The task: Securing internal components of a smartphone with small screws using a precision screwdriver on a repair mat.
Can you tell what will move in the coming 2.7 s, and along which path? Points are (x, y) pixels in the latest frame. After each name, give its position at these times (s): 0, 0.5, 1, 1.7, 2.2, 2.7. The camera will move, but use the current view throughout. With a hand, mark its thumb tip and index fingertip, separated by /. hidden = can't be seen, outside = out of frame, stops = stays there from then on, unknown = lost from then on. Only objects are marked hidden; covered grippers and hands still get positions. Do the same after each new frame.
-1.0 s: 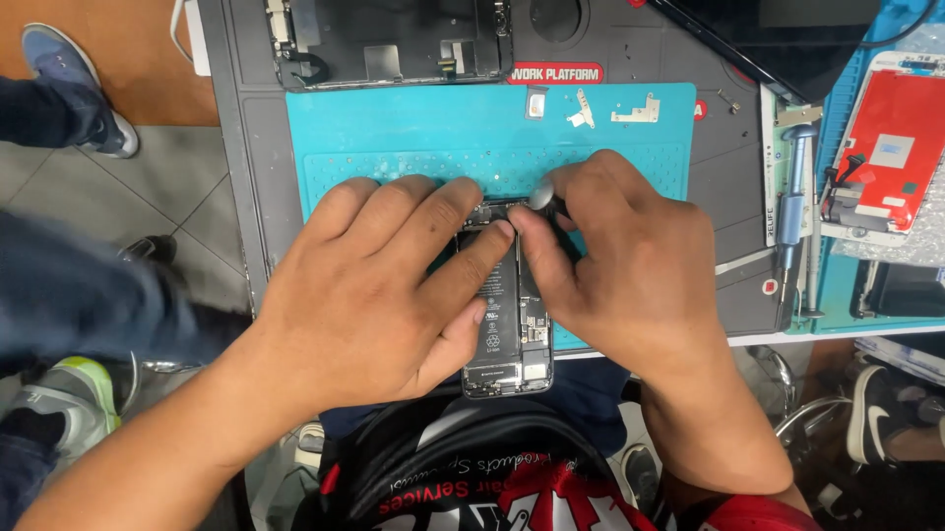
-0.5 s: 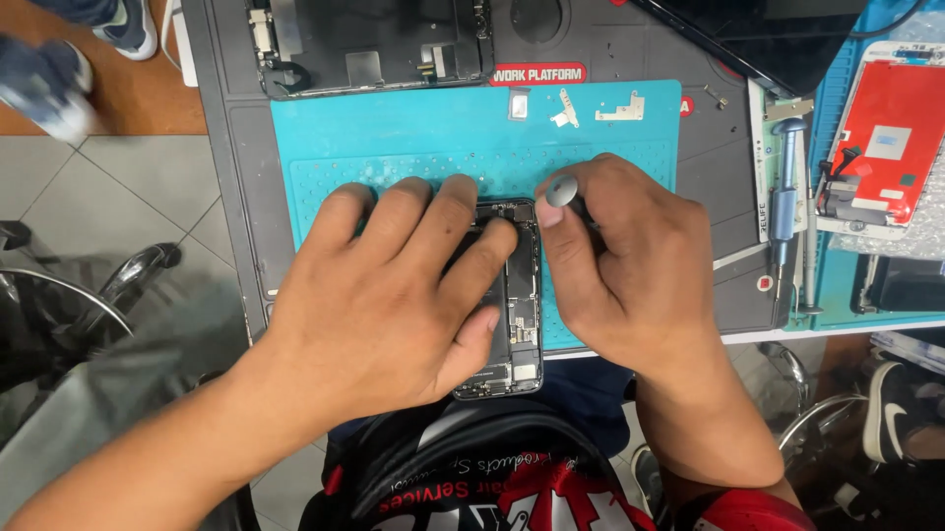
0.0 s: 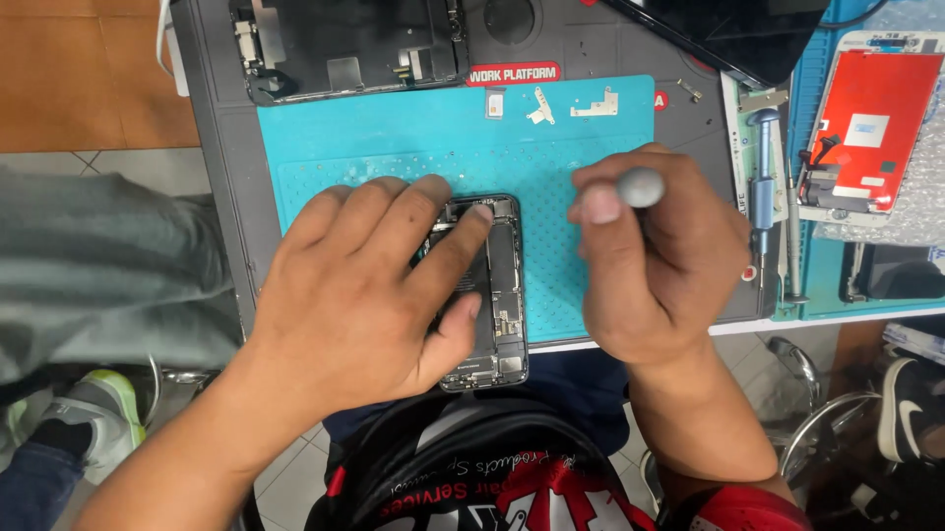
black precision screwdriver with silver cap: (639, 196) (742, 232) (889, 303) (742, 401) (743, 340) (772, 346)
left hand: (478, 295)/(481, 212) (484, 307)/(484, 208) (479, 321)/(477, 223) (418, 275)/(427, 212) (437, 293)/(446, 225) (433, 178)/(427, 165)
right hand: (602, 189)/(581, 191) (694, 219)/(651, 211) outside/(879, 271) (726, 413)/(668, 380) (740, 359)/(693, 322) (770, 360)/(722, 345)

